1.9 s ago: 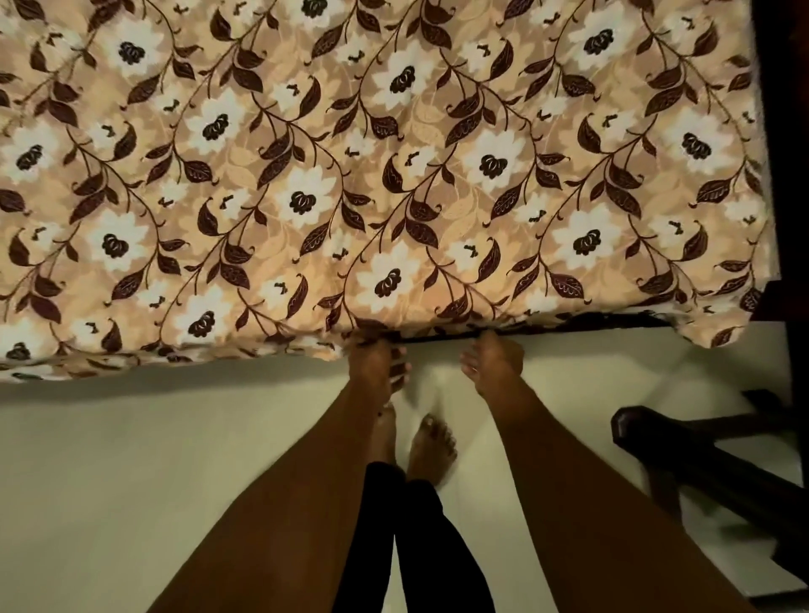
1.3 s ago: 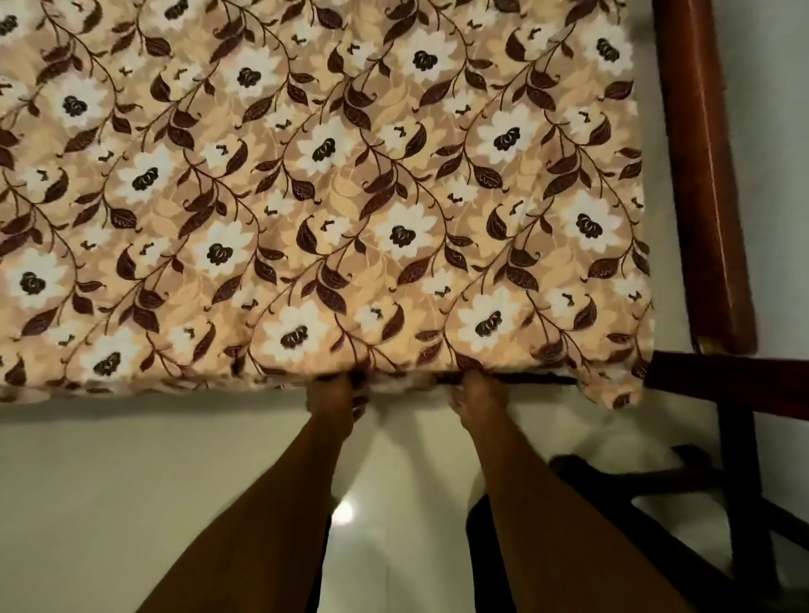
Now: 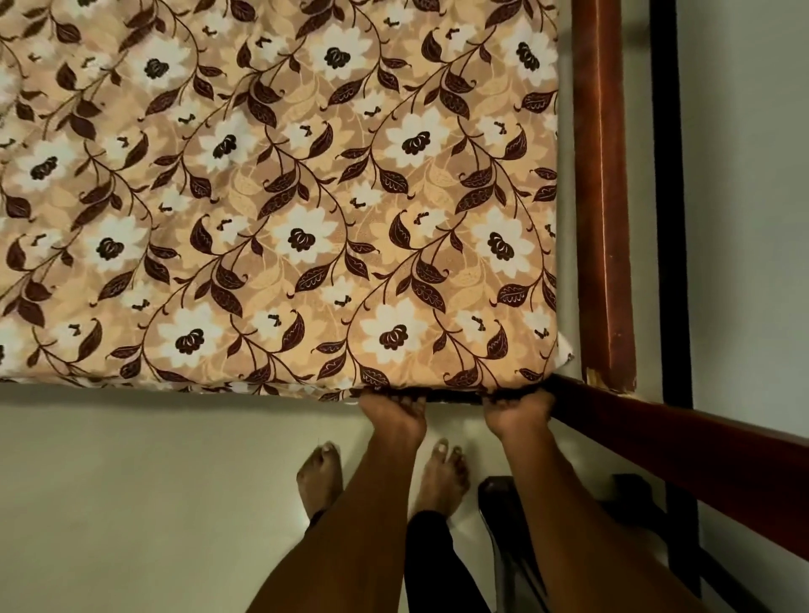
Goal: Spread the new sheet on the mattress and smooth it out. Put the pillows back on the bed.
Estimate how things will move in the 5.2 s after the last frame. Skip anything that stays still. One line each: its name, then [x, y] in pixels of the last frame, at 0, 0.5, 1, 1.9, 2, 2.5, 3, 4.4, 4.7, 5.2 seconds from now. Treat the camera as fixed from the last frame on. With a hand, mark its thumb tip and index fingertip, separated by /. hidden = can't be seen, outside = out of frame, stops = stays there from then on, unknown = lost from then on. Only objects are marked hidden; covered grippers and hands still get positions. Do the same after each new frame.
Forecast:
peach floral bed sheet: [272, 190] [263, 186] [230, 208] [140, 133] stops
left hand: [376, 381]/[396, 367] [392, 394]/[386, 395] [357, 399]/[345, 412] unknown
right hand: [537, 380]/[514, 365] [540, 384]/[520, 364] [455, 397]/[449, 412] unknown

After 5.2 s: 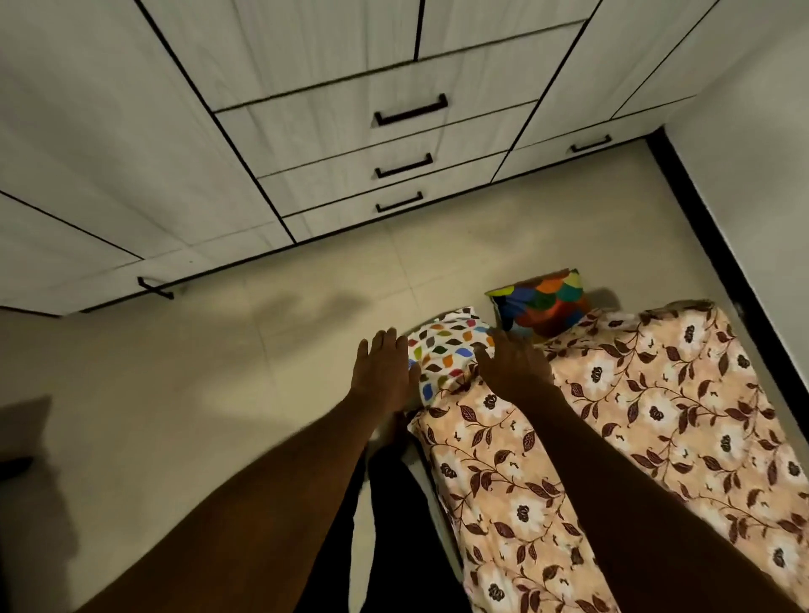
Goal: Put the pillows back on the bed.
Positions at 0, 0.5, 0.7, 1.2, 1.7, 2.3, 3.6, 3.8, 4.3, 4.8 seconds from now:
white pillow with colorful leaf print: [449, 354] [449, 354] [445, 350] [426, 325] [422, 307] [494, 340] outside outside outside outside
left hand: [418, 363]/[403, 336] [431, 352]/[413, 358] [434, 354]/[414, 368] [404, 329]/[397, 338] [398, 318]/[388, 321] [459, 332]/[443, 319] outside outside outside outside
right hand: [476, 350]/[490, 333] [475, 336]/[491, 327] [472, 340]/[493, 331] [454, 306]/[468, 305] [465, 291]/[471, 287] [548, 374]/[558, 372] outside outside outside outside

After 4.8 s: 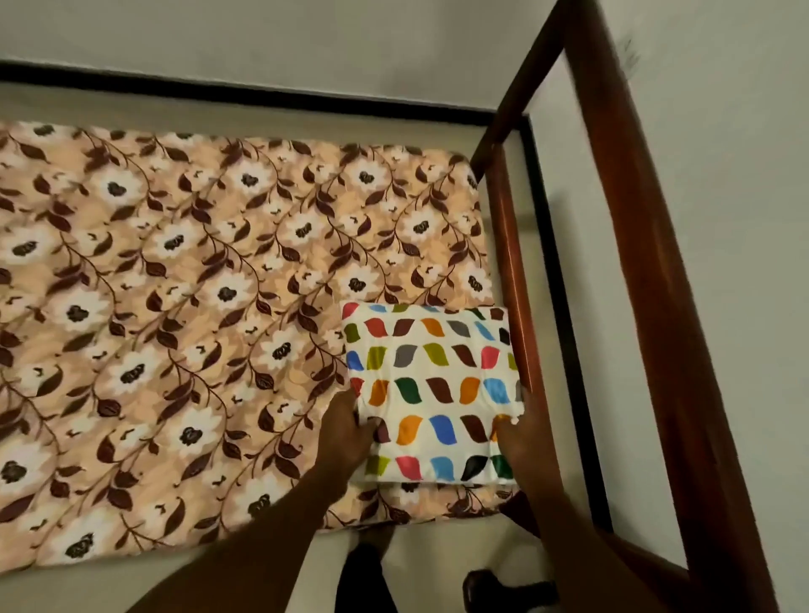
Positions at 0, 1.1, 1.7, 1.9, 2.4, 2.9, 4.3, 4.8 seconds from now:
left hand: [380, 421]/[366, 394] [424, 423]/[402, 379] outside outside outside outside outside outside
right hand: [493, 410]/[508, 389] [464, 422]/[480, 386] outside outside outside outside outside unknown

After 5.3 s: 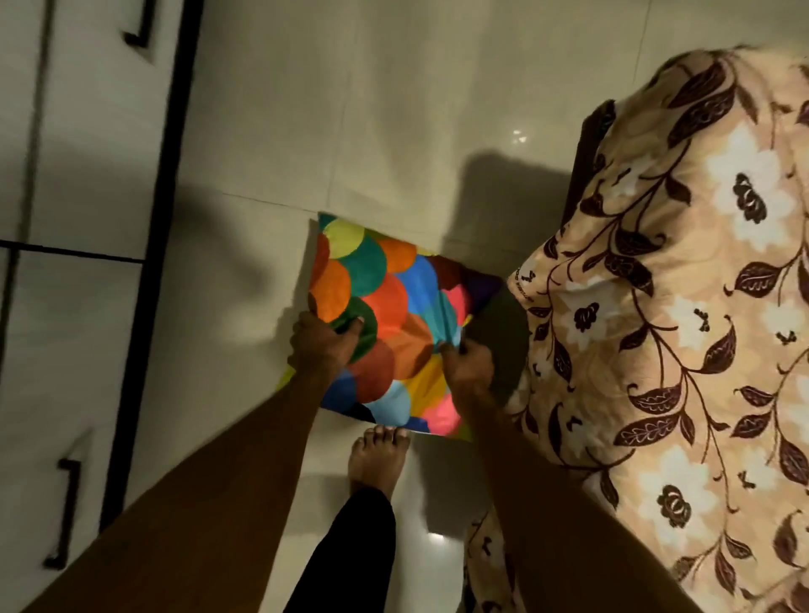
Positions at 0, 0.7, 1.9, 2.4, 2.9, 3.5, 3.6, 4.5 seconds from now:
multicolored scallop-pattern pillow: [392, 329] outside hidden hidden hidden outside outside outside
left hand: [368, 389]/[354, 380] outside unknown
right hand: [444, 342]/[450, 344] outside unknown

